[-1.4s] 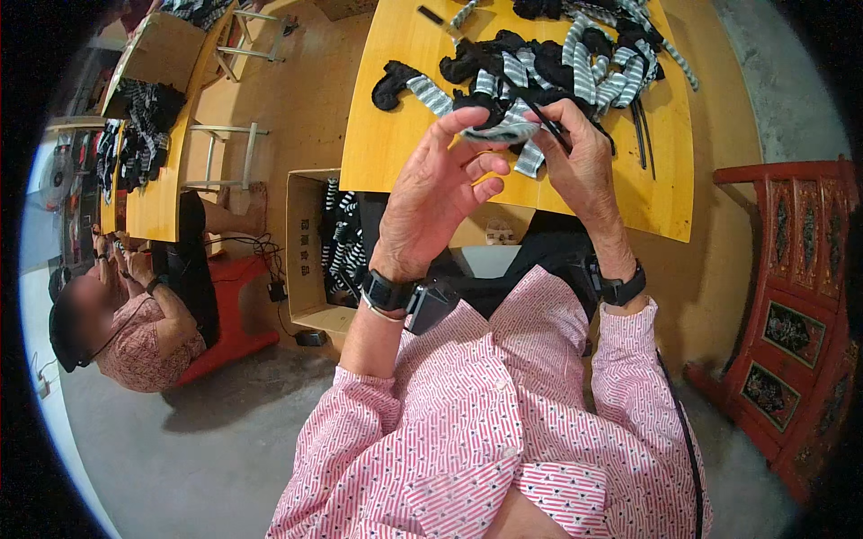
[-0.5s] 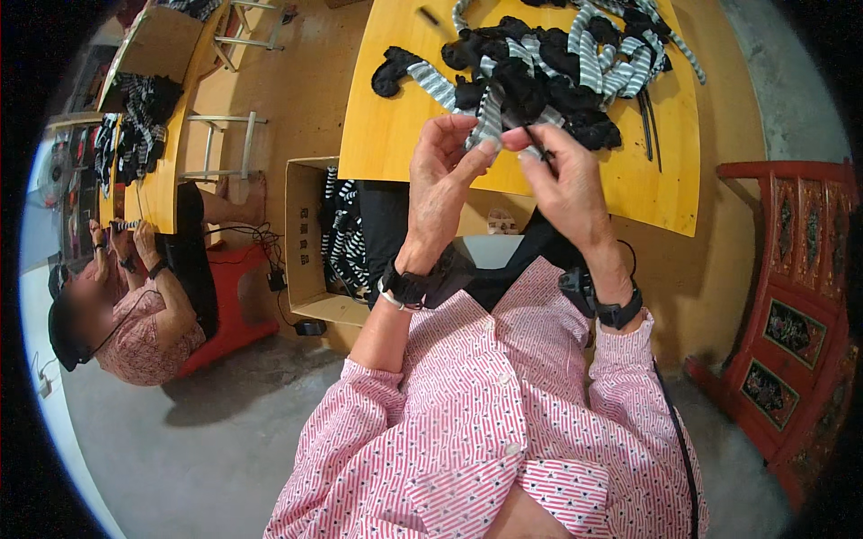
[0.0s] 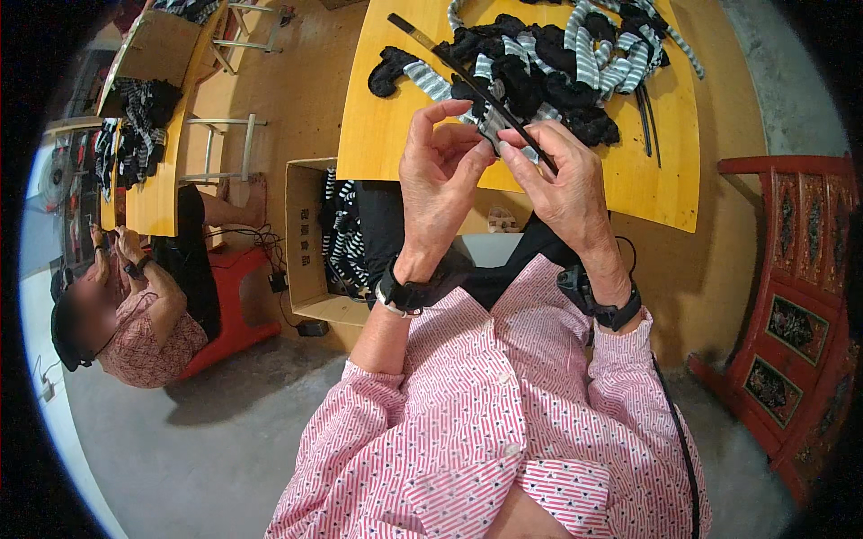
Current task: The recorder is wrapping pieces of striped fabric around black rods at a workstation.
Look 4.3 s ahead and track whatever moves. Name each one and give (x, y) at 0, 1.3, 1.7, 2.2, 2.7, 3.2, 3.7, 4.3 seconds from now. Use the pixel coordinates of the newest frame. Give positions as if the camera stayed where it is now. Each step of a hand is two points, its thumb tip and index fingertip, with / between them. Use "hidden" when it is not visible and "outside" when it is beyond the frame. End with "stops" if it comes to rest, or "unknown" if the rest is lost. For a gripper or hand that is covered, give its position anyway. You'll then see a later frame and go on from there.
black and white striped fabric tube with furry black end: (491, 121) (498, 131) (487, 133) (502, 142) (525, 152) (529, 140) stops
black rod with gold band: (475, 90) (462, 107) (458, 109) (491, 110) (527, 96) (515, 98) (527, 82) (539, 81)
left hand: (488, 152)/(468, 109) (470, 163)/(461, 142) (445, 163)/(437, 139) (481, 175)/(471, 151) (506, 176)/(492, 153) (518, 172)/(504, 151) (518, 162)/(514, 146) (514, 155)/(510, 135)
right hand: (510, 153)/(514, 139) (495, 167)/(506, 164) (483, 165)/(489, 164) (505, 172)/(502, 173) (533, 175)/(520, 177) (524, 162)/(536, 164) (532, 148)/(537, 151) (534, 145)/(528, 144)

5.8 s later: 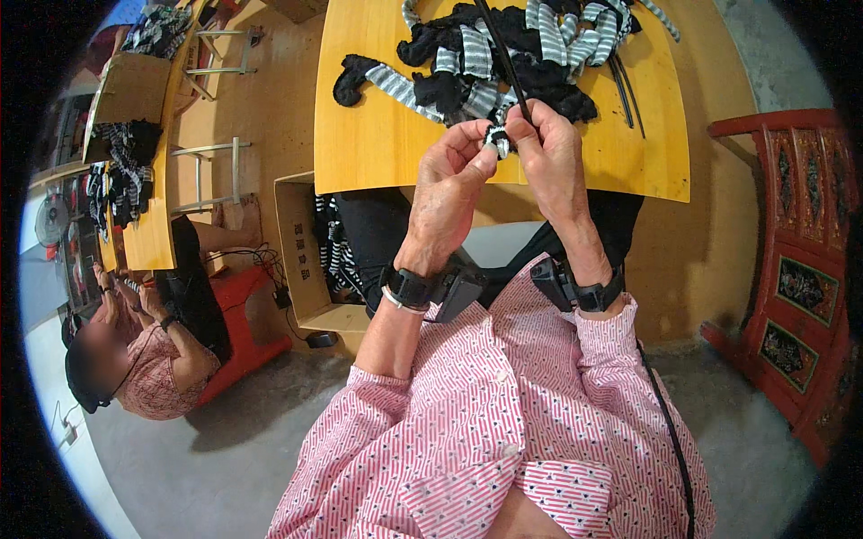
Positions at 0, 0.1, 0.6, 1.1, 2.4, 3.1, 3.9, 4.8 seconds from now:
black rod with gold band: (506, 57) (505, 59) (502, 63) (500, 74) (504, 68) (516, 73) (512, 69) (524, 70)
left hand: (494, 149)/(496, 130) (494, 151)/(497, 136) (486, 142)/(482, 141) (481, 139)/(473, 134) (496, 142)/(493, 129) (498, 165)/(500, 143) (498, 163)/(501, 145) (490, 143)/(485, 141)
right hand: (508, 116)/(509, 130) (508, 116)/(507, 128) (513, 123)/(518, 135) (506, 136)/(506, 138) (515, 117)/(505, 139) (515, 120)/(507, 132) (509, 134)/(512, 138) (509, 127)/(514, 132)

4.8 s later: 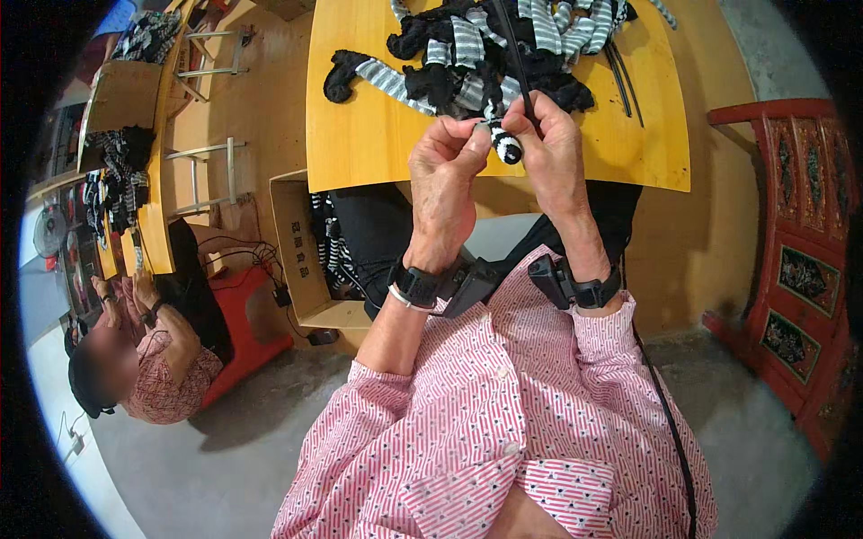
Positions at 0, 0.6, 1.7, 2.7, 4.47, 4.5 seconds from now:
black and white striped fabric tube with furry black end: (498, 129) (495, 131) (486, 138) (501, 172) (496, 149) (496, 149)
black rod with gold band: (516, 58) (518, 67) (508, 61) (487, 79) (532, 58) (527, 59)
left hand: (484, 134)/(479, 132) (489, 145)/(475, 136) (476, 128)/(467, 109) (515, 185)/(516, 150) (480, 155)/(463, 148) (478, 155)/(462, 148)
right hand: (503, 117)/(508, 122) (505, 117)/(510, 123) (497, 106)/(495, 111) (507, 131)/(482, 130) (510, 125)/(506, 135) (509, 125)/(505, 135)

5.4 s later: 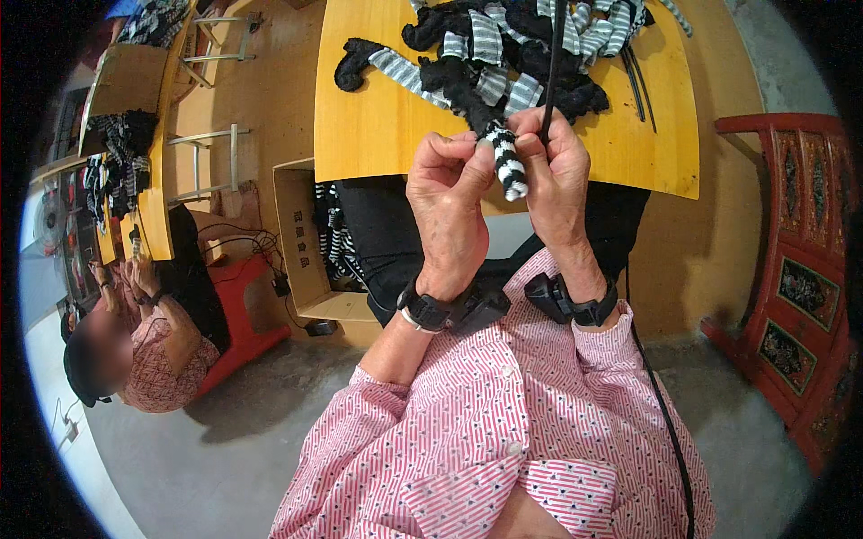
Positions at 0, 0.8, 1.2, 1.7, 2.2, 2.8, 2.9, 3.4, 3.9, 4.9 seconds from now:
black and white striped fabric tube with furry black end: (498, 139) (498, 141) (503, 157) (511, 155) (515, 151) (504, 138) (504, 138) (515, 134) (505, 145) (511, 148)
black rod with gold band: (554, 65) (545, 63) (526, 57) (538, 53) (534, 44) (532, 58) (529, 57) (541, 40) (520, 46) (534, 40)
left hand: (487, 151)/(472, 153) (482, 145)/(462, 152) (484, 151)/(473, 146) (500, 163)/(502, 141) (503, 158)/(505, 149) (487, 141)/(484, 134) (485, 139)/(483, 133) (491, 136)/(487, 135) (489, 136)/(480, 135) (499, 148)/(499, 121)
right hand: (518, 130)/(515, 134) (514, 129)/(514, 137) (508, 130)/(511, 138) (517, 125)/(523, 135) (515, 123)/(516, 126) (519, 125)/(523, 133) (519, 123)/(522, 132) (525, 119)/(527, 124) (513, 124)/(514, 125) (519, 109)/(524, 117)

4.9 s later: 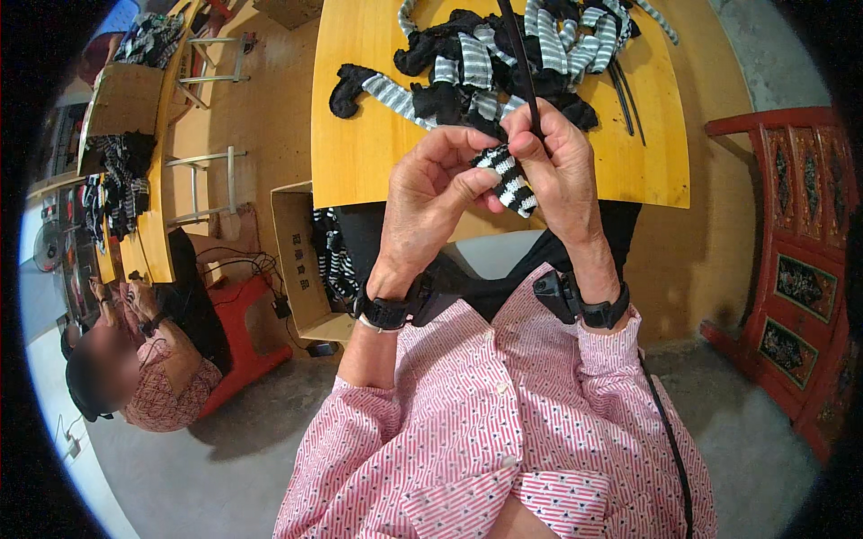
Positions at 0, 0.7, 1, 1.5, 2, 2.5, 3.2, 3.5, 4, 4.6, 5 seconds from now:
black and white striped fabric tube with furry black end: (503, 170) (490, 195) (487, 177) (440, 147) (389, 121) (377, 123) (381, 72) (536, 18) (588, 32) (534, 59) (537, 82)
black rod with gold band: (522, 62) (473, 84) (478, 73) (470, 79) (475, 106) (468, 152) (430, 112) (498, 77) (511, 75) hidden hidden
left hand: (492, 171)/(491, 143) (479, 194)/(477, 184) (469, 202)/(464, 149) (412, 128)/(432, 120) (345, 90)/(391, 88) (330, 69)/(364, 84) outside/(373, 35) outside unknown
right hand: (510, 131)/(515, 138) (485, 154)/(489, 154) (483, 137)/(481, 147) (460, 142)/(463, 141) (522, 162)/(502, 147) (525, 185)/(506, 163) (477, 133)/(477, 129) (504, 98)/(492, 96) (504, 103)/(492, 100) (504, 123)/(497, 112) (497, 124)/(490, 106)

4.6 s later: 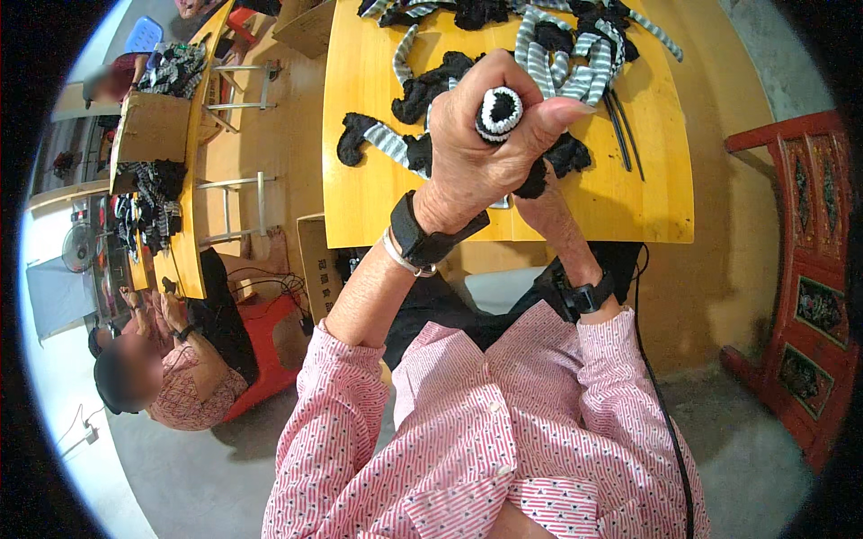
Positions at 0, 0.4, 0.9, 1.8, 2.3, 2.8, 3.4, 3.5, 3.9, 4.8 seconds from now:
black and white striped fabric tube with furry black end: (503, 120) (510, 139) (486, 151) (485, 119) (474, 127) (474, 135) (427, 122) (407, 129) (368, 160) (355, 219)
left hand: (581, 114)/(531, 111) (579, 136)/(535, 141) (536, 140)/(518, 149) (543, 97)/(509, 83) (520, 117)/(505, 108) (538, 114)/(507, 99) (420, 70)/(428, 76) (325, 79)/(382, 73) (282, 143)/(345, 107) (265, 168)/(306, 172)
right hand: (504, 165)/(496, 155) (495, 168)/(488, 150) (489, 171)/(479, 152) (501, 169)/(480, 144) (490, 166)/(478, 155) (492, 169)/(477, 149) (480, 164)/(474, 145) (481, 170)/(475, 142) (495, 216)/(459, 177) (484, 262)/(451, 220)

